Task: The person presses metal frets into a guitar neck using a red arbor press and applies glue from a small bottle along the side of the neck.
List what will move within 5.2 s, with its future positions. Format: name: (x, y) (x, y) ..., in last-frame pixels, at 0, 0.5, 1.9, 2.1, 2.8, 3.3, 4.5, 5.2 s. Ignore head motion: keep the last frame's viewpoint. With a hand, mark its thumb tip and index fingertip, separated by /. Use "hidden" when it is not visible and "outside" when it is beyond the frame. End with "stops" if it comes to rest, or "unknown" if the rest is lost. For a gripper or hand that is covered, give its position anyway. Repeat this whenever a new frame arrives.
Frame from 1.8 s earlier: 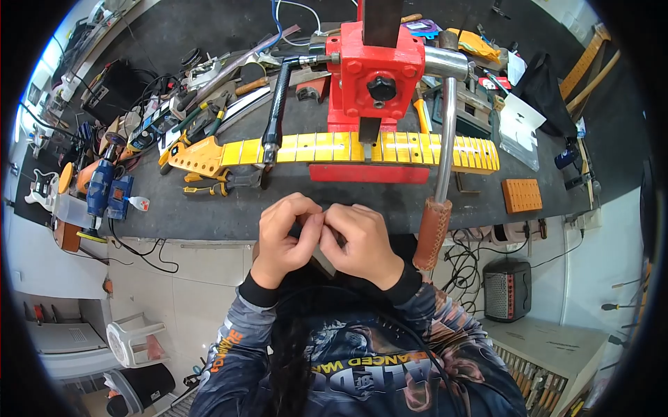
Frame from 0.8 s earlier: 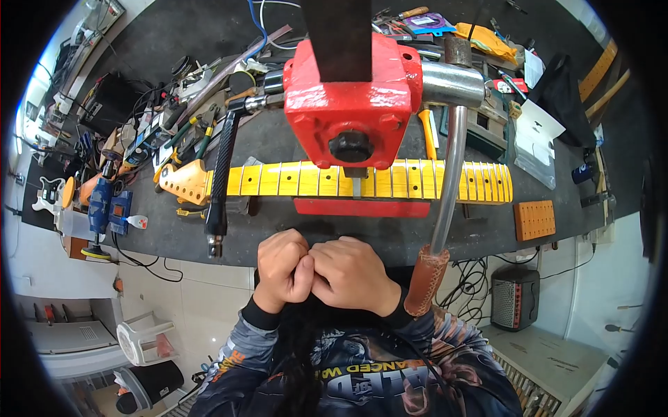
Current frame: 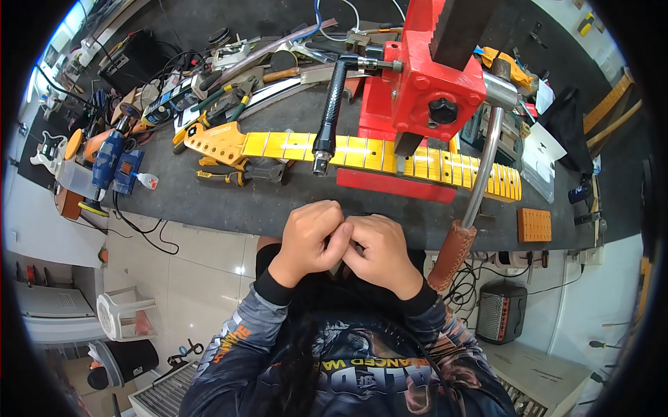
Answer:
left hand: (345, 225)/(332, 230) (350, 230)/(340, 225) (360, 234)/(331, 232) (356, 212)/(337, 222) stops

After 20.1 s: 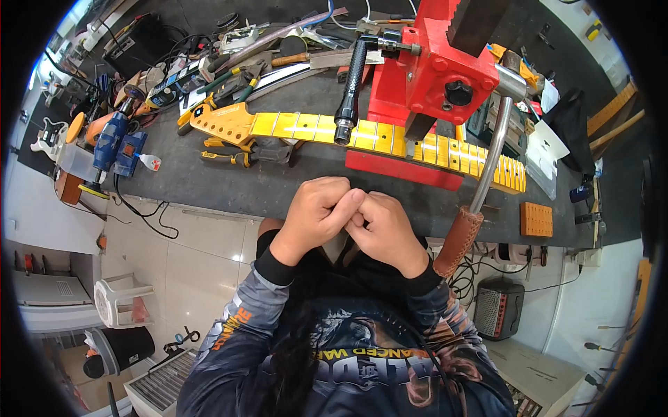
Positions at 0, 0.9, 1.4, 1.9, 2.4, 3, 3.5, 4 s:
black ratchet wrench: (352, 90) (340, 94) (327, 81) (317, 86) (330, 79) (334, 71) (351, 32) (361, 63)
left hand: (361, 196)/(347, 209) (362, 144)/(359, 65) (371, 94)/(365, 36) (346, 89)/(360, 41) (355, 108)/(362, 37) (359, 97)/(367, 36) outside/(364, 36) (344, 134)/(337, 113)
right hand: (349, 219)/(356, 216) (451, 215)/(487, 182) (446, 213)/(478, 182) (448, 215)/(482, 191) (445, 214)/(484, 177) (440, 217)/(480, 182) (444, 219)/(483, 183) (449, 223)/(483, 184)

